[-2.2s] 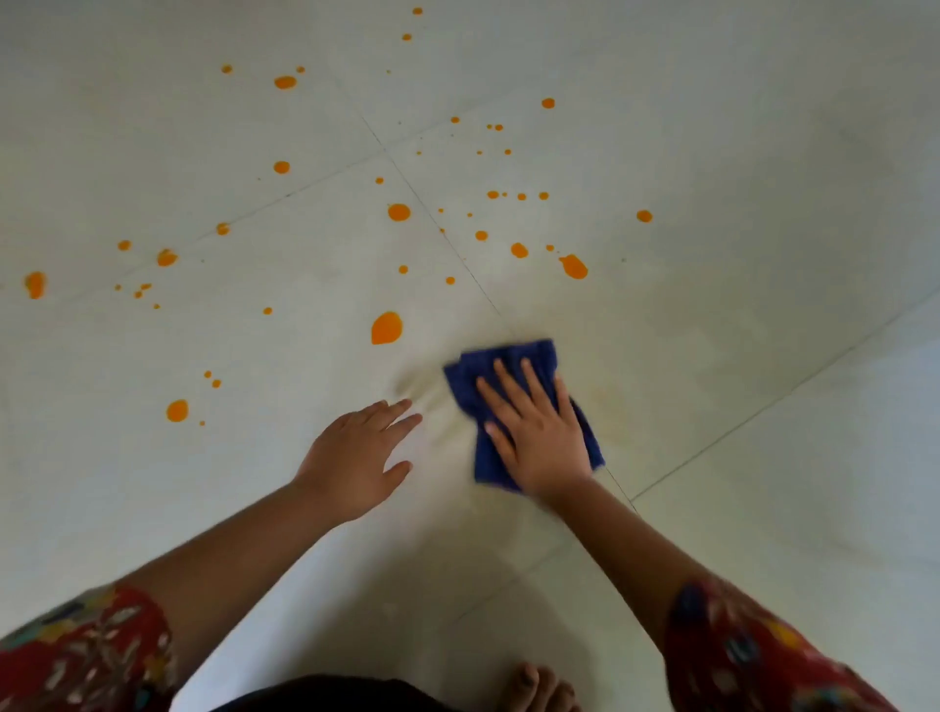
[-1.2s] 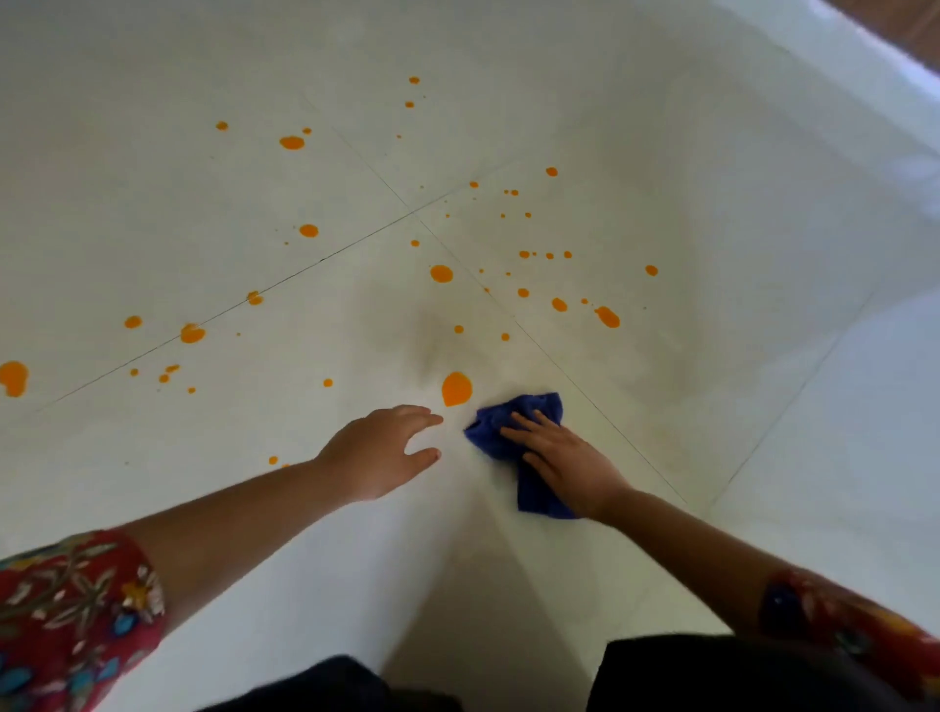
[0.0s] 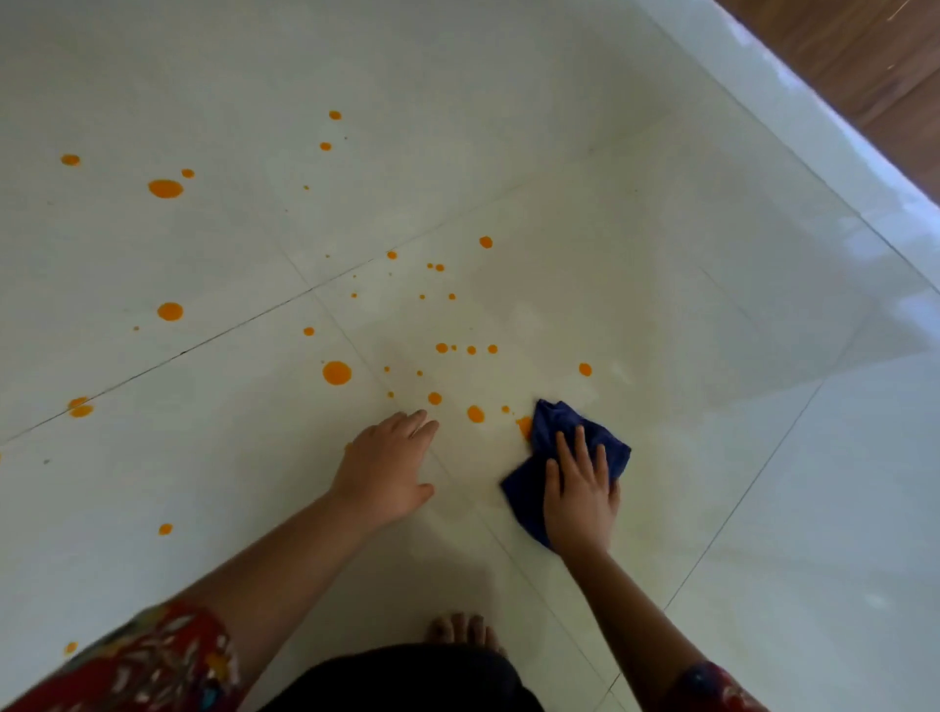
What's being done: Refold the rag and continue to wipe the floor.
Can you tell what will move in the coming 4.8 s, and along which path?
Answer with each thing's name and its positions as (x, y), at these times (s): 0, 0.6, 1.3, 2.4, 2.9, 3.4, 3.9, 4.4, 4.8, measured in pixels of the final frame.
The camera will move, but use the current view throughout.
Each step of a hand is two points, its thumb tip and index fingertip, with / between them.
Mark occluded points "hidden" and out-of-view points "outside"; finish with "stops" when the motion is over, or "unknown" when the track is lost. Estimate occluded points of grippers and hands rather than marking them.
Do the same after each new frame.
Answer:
blue cloth rag: (562, 470) (571, 432) (562, 395) (476, 416) (489, 376) (531, 299) (477, 278) (400, 312) (330, 321)
left hand: (439, 476)/(439, 406) (448, 496)/(451, 409) (449, 498)/(449, 410) (362, 431)/(313, 360) (355, 433)/(297, 361) stops
right hand: (554, 462)/(569, 430) (561, 435)/(563, 400) (546, 397)/(558, 368) (471, 425)/(457, 391) (484, 383)/(474, 350) (517, 300)/(526, 274) (470, 283)/(457, 259) (397, 321)/(371, 296) (316, 337)/(290, 313)

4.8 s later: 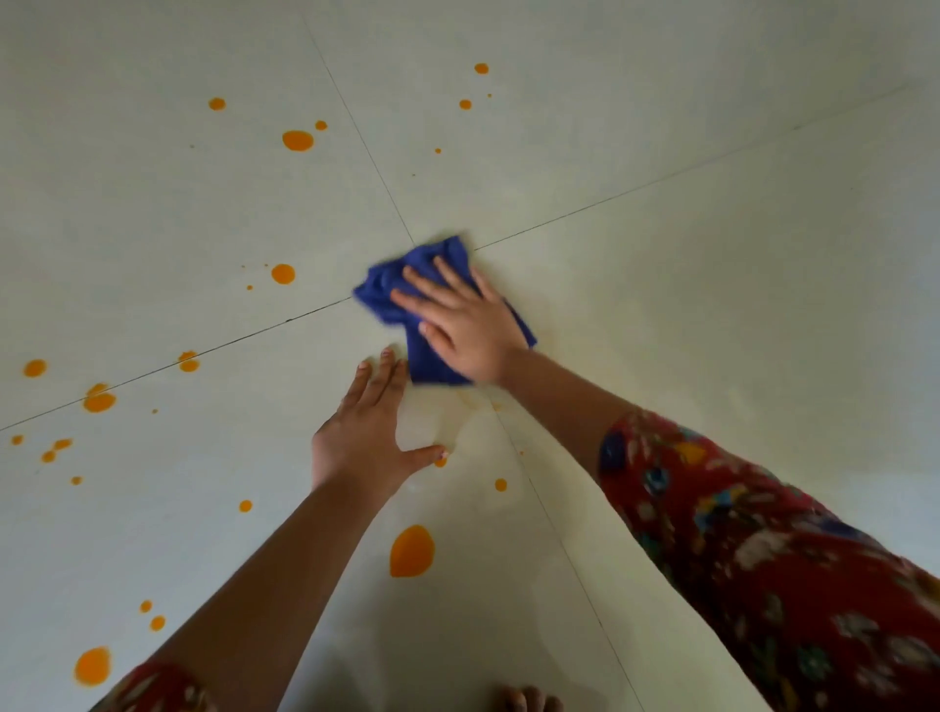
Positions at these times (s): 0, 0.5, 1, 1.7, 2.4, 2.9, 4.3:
blue cloth rag: (441, 308) (486, 404) (499, 411) (535, 334) (710, 442) (524, 363) (636, 478)
left hand: (450, 442)/(401, 346) (426, 432)/(400, 350) (384, 410)/(399, 353) (432, 387)/(439, 348) (441, 388)/(449, 341) (398, 445)/(386, 383) (358, 444)/(377, 392)
right hand: (423, 324)/(400, 293) (481, 422)/(444, 399) (495, 424)/(460, 402) (517, 336)/(511, 294) (691, 438)/(706, 399) (497, 367)/(493, 324) (619, 485)/(602, 437)

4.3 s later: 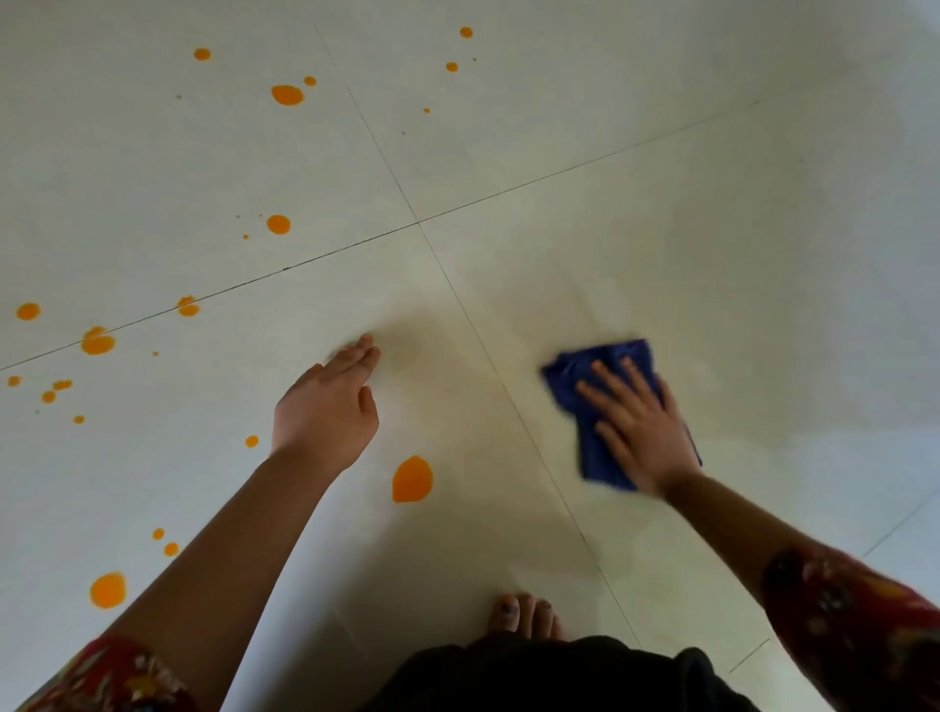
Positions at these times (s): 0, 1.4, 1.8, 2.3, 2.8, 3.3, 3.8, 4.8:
blue cloth rag: (614, 411) (415, 554) (397, 513) (407, 503) (404, 567) (330, 504) (284, 526) (144, 523)
left hand: (360, 379)/(377, 334) (301, 658)/(295, 573) (297, 654)/(300, 572) (280, 668)/(292, 588) (245, 689)/(266, 613) (127, 649)/(106, 580) (1, 613)/outside outside
right hand: (599, 418)/(584, 377) (422, 593)/(372, 584) (398, 553)/(351, 543) (412, 546)/(366, 536) (414, 605)/(369, 614) (354, 533)/(298, 514) (270, 568)/(225, 527) (120, 549)/(87, 505)

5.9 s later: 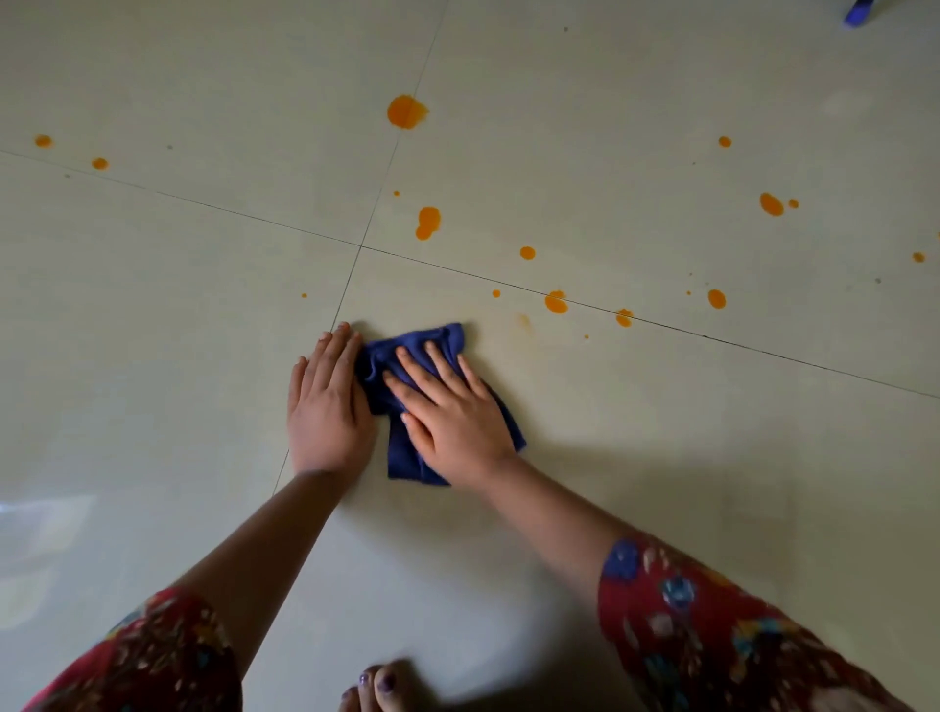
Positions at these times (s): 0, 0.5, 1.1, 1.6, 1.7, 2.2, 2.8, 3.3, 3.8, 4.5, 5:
blue cloth rag: (435, 401) (392, 384) (368, 298) (365, 240) (421, 210) (412, 245) (487, 256) (448, 360) (488, 410) (589, 295) (620, 325)
left hand: (350, 380)/(352, 335) (315, 387)/(287, 339) (314, 377)/(280, 336) (345, 373)/(319, 328) (347, 372)/(323, 327) (347, 375)/(331, 330) (358, 376)/(348, 328) (369, 376)/(369, 336) stops
right hand: (407, 407)/(392, 367) (369, 396)/(344, 370) (350, 303)/(336, 279) (346, 250)/(336, 230) (397, 216)/(395, 190) (394, 248)/(389, 224) (471, 259)/(470, 231) (425, 371)/(407, 334) (477, 430)/(445, 397) (542, 307)/(558, 261) (593, 333)/(591, 295)

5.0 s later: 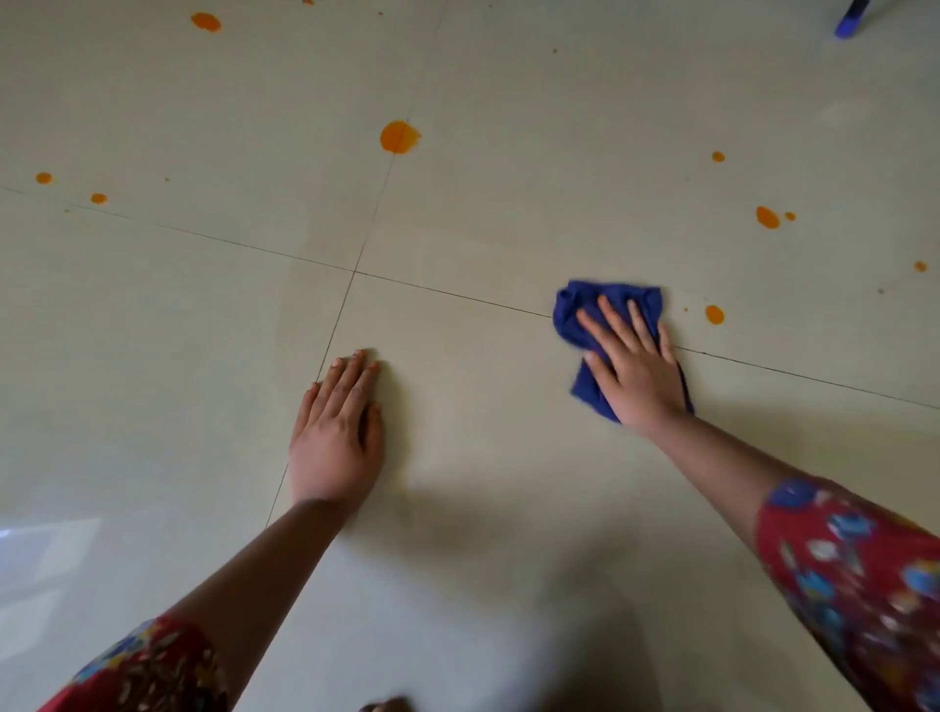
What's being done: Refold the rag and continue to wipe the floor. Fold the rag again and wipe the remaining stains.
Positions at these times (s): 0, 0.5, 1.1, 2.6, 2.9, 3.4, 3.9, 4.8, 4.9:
blue cloth rag: (617, 344) (452, 420) (474, 385) (378, 92) (244, 99) (186, 178) (141, 165) (86, 157) (163, 119)
left hand: (367, 406)/(370, 364) (397, 389)/(379, 370) (420, 345)/(385, 326) (304, 118)/(311, 97) (172, 169)/(167, 149) (50, 231)/(38, 207) (38, 240)/(6, 210) (41, 249)/(5, 220) (52, 245)/(20, 208)
right hand: (589, 353)/(587, 314) (441, 420)/(444, 369) (515, 360)/(520, 292) (378, 82)/(359, 55) (272, 106)/(223, 70) (178, 222)/(207, 210) (127, 179)/(103, 170) (77, 158)/(60, 148) (146, 123)/(138, 102)

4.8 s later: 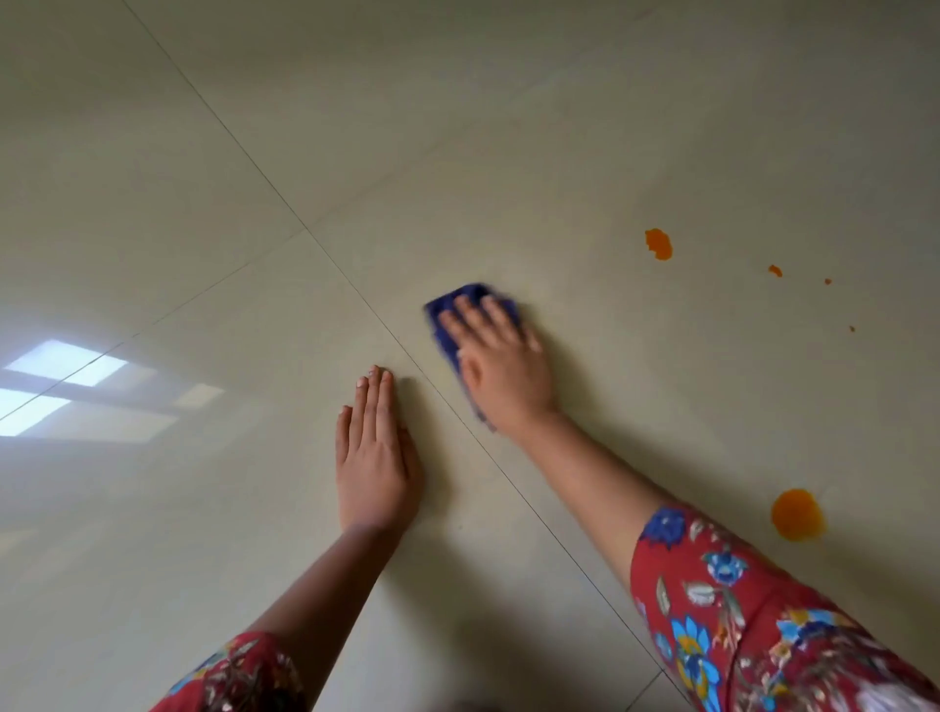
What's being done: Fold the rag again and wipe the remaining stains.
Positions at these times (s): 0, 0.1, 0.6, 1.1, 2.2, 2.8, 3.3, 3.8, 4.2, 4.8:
blue cloth rag: (476, 344) (565, 345) (653, 333) (687, 293) (688, 303) (780, 282) (825, 306) outside (921, 384) (799, 488)
left hand: (392, 428)/(381, 378) (403, 431)/(400, 376) (530, 339)/(527, 287) (557, 348)/(561, 302) (579, 359)/(580, 314) (688, 351)/(692, 304) (691, 346)/(696, 299) (706, 365)/(722, 328) stops
right hand: (472, 351)/(459, 315) (550, 346)/(551, 308) (636, 324)/(637, 294) (665, 289)/(678, 260) (673, 302)/(674, 266) (772, 281)/(773, 254) (810, 304)/(818, 278) outside (900, 378)/(913, 350) (795, 510)/(779, 457)

